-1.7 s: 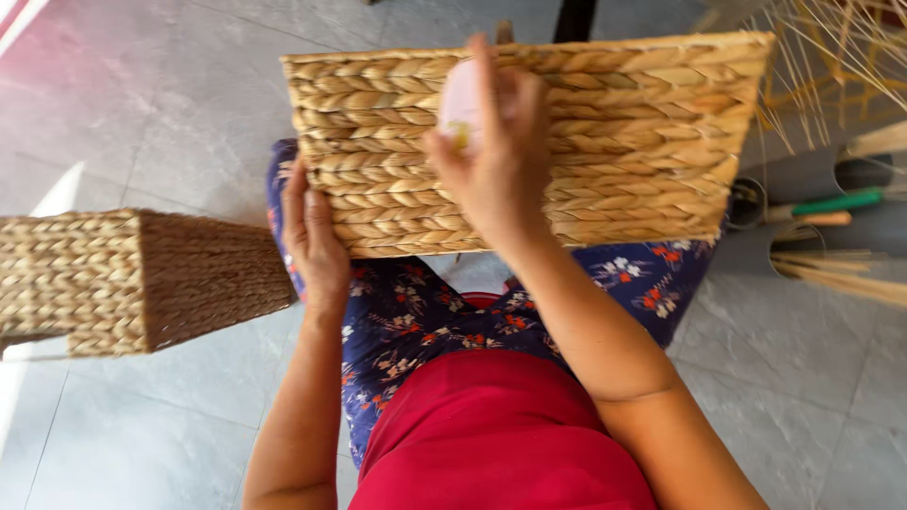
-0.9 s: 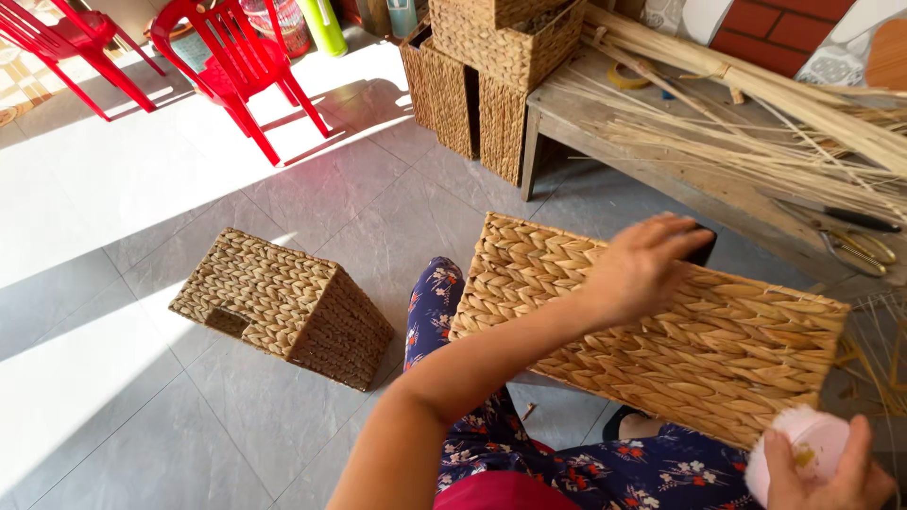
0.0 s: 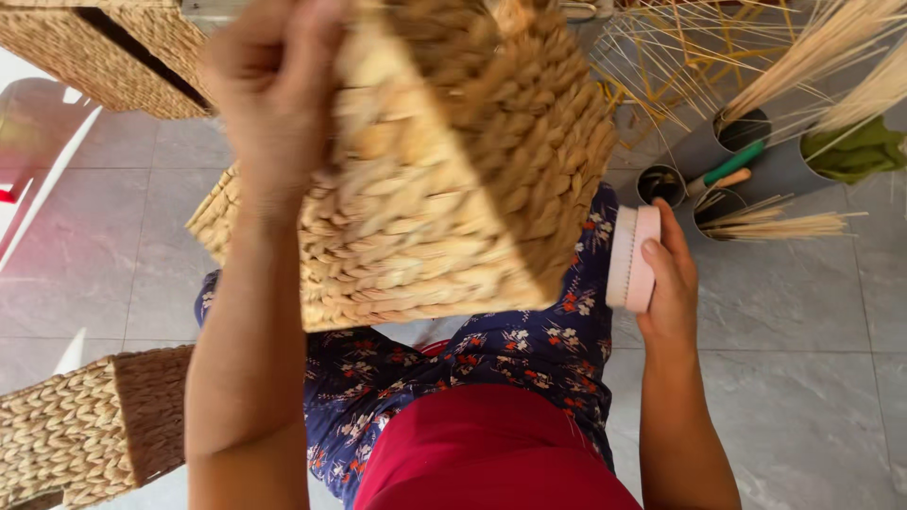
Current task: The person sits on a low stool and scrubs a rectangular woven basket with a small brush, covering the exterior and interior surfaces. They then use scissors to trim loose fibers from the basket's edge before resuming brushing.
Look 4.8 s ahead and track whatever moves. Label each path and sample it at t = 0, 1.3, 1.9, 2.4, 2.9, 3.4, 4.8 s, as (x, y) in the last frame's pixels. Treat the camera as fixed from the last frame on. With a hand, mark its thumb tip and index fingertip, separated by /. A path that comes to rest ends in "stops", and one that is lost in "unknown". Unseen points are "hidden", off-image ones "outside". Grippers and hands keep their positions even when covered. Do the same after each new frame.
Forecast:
rectangular woven basket: (432, 170) (370, 256) (375, 260) (357, 265) (361, 265) (381, 252) (375, 253)
small pink scrub brush: (633, 258) (232, 377) (314, 313) (546, 166) (417, 165) (201, 329) (316, 385)
left hand: (320, 13)/(316, 81) (151, 241)/(184, 278) (163, 250)/(199, 278) (156, 255)/(199, 278) (154, 262)/(201, 270) (145, 250)/(205, 258) (131, 260)/(202, 261)
right hand: (649, 246)/(655, 203) (240, 419)/(187, 350) (299, 349)/(295, 285) (532, 186)/(554, 99) (419, 197)/(422, 114) (193, 349)/(146, 290) (319, 425)/(277, 363)

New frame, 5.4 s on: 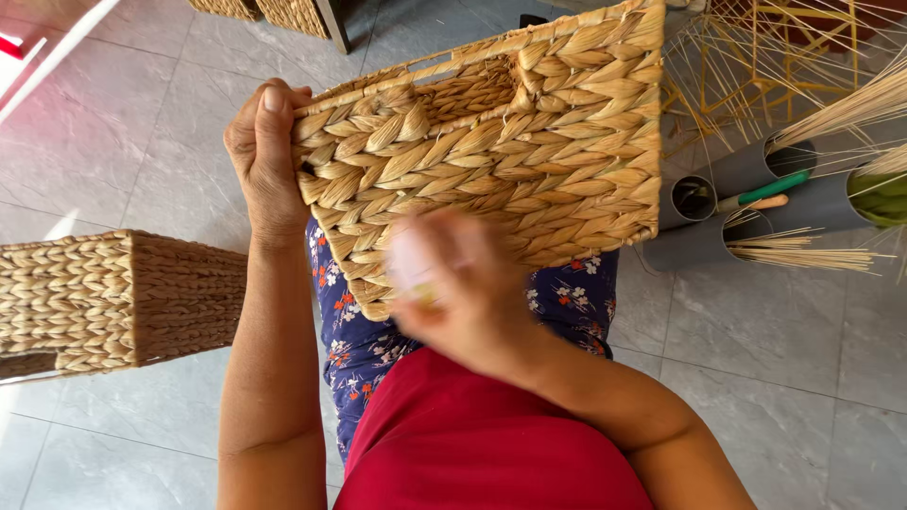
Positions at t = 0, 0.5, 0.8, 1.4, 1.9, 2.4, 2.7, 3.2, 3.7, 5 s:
rectangular woven basket: (485, 153) (479, 156) (472, 171) (472, 165) (464, 164) (467, 152) (465, 160) (466, 161) (464, 162) (478, 164)
small pink scrub brush: (425, 262) (669, 198) (667, 229) (377, 280) (616, 182) (347, 254) (614, 149) (382, 219) (464, 188) (608, 161)
left hand: (271, 92)/(313, 119) (272, 96)/(316, 126) (266, 96)/(312, 123) (265, 88)/(308, 123) (269, 80)/(311, 113) (262, 69)/(305, 105) (269, 71)/(313, 104) (259, 76)/(304, 112) (266, 78)/(307, 114) (271, 98)/(319, 119)
right hand: (399, 294)/(406, 216) (627, 201)/(708, 129) (639, 235)/(714, 176) (368, 315)/(357, 236) (570, 203)/(636, 113) (349, 289)/(321, 206) (563, 176)/(635, 77) (363, 262)/(357, 164) (434, 225)/(463, 129) (573, 181)/(627, 97)

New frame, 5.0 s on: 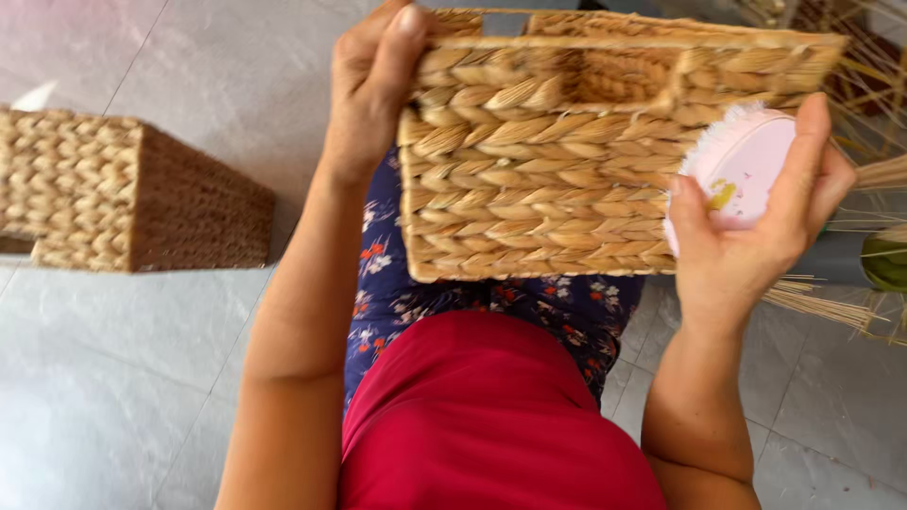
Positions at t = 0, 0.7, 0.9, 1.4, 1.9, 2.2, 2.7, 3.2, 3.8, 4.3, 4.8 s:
rectangular woven basket: (602, 147) (596, 144) (584, 155) (582, 162) (607, 167) (579, 150) (522, 123) (598, 72) (576, 88) (568, 44) (546, 56)
small pink scrub brush: (737, 177) (665, 198) (711, 214) (494, 244) (739, 257) (718, 243) (675, 226) (745, 196) (722, 168) (701, 141) (687, 108)
left hand: (406, 16)/(439, 54) (398, 40)/(427, 58) (395, 47)/(417, 64) (382, 38)/(411, 66) (500, 44)/(515, 13) (721, 22)/(676, 16) outside outside outside outside outside
right hand: (680, 188)/(795, 116) (637, 220)/(718, 153) (659, 231)/(759, 176) (466, 277)/(497, 205) (744, 255)/(818, 220) (733, 242)/(787, 205) (705, 212)/(720, 181) (741, 176)/(750, 150) (744, 135)/(748, 111) (740, 109)/(742, 86) (714, 90)/(738, 58)

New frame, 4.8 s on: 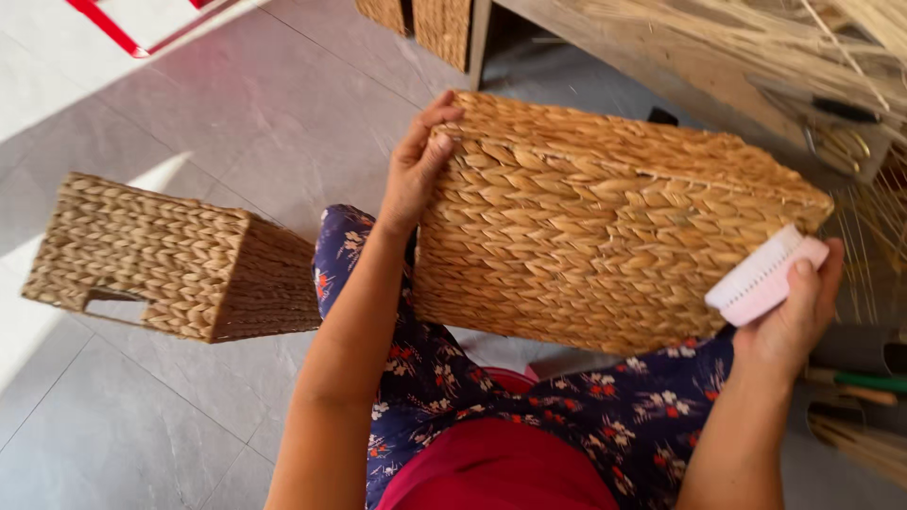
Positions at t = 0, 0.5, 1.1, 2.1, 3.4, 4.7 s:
rectangular woven basket: (609, 224) (610, 224) (591, 219) (596, 231) (592, 235) (595, 227)
small pink scrub brush: (767, 276) (454, 196) (741, 234) (476, 188) (750, 284) (481, 156)
left hand: (447, 137)/(460, 114) (443, 125)/(462, 114) (441, 117)/(466, 112) (415, 116)/(455, 118) (427, 131)/(434, 111) (411, 124)/(441, 109)
right hand: (800, 267)/(829, 233) (425, 228)/(467, 162) (719, 220)/(822, 206) (436, 211)/(500, 152) (713, 284)/(801, 259) (431, 175)/(503, 120)

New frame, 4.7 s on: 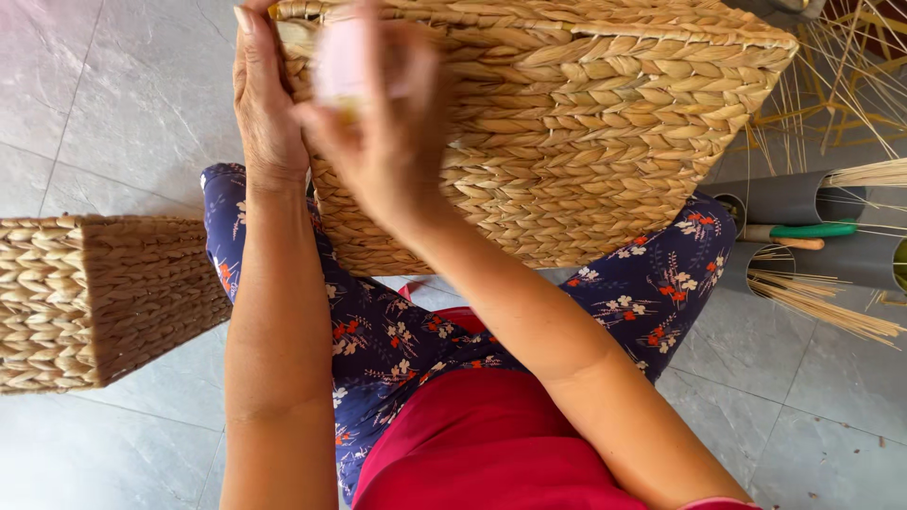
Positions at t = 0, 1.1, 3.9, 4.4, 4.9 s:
rectangular woven basket: (527, 127) (526, 142) hidden hidden (516, 157)
small pink scrub brush: (354, 64) (480, 136) (580, 214) (700, 203) (681, 183)
left hand: (242, 27)/outside (282, 39)/outside unknown
right hand: (295, 105)/outside (443, 171)/(500, 106) (551, 227)/(614, 190) (685, 184)/(749, 159) (683, 158)/(723, 134)

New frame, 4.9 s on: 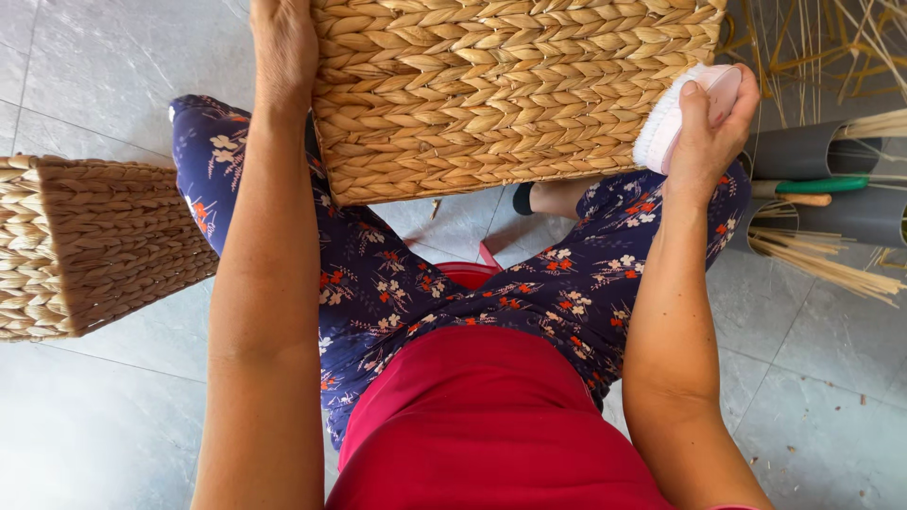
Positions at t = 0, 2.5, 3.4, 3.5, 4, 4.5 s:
rectangular woven basket: (510, 85) (507, 109) (512, 61) (507, 55) (502, 64) (497, 75)
small pink scrub brush: (687, 118) (434, 85) outside outside (475, 0) (622, 6)
left hand: outside (244, 44)/(303, 13) (203, 20)/outside (202, 21)/outside (204, 26)/outside (197, 24)/outside
right hand: (692, 88)/(738, 60) (405, 81)/(461, 8) outside outside outside outside

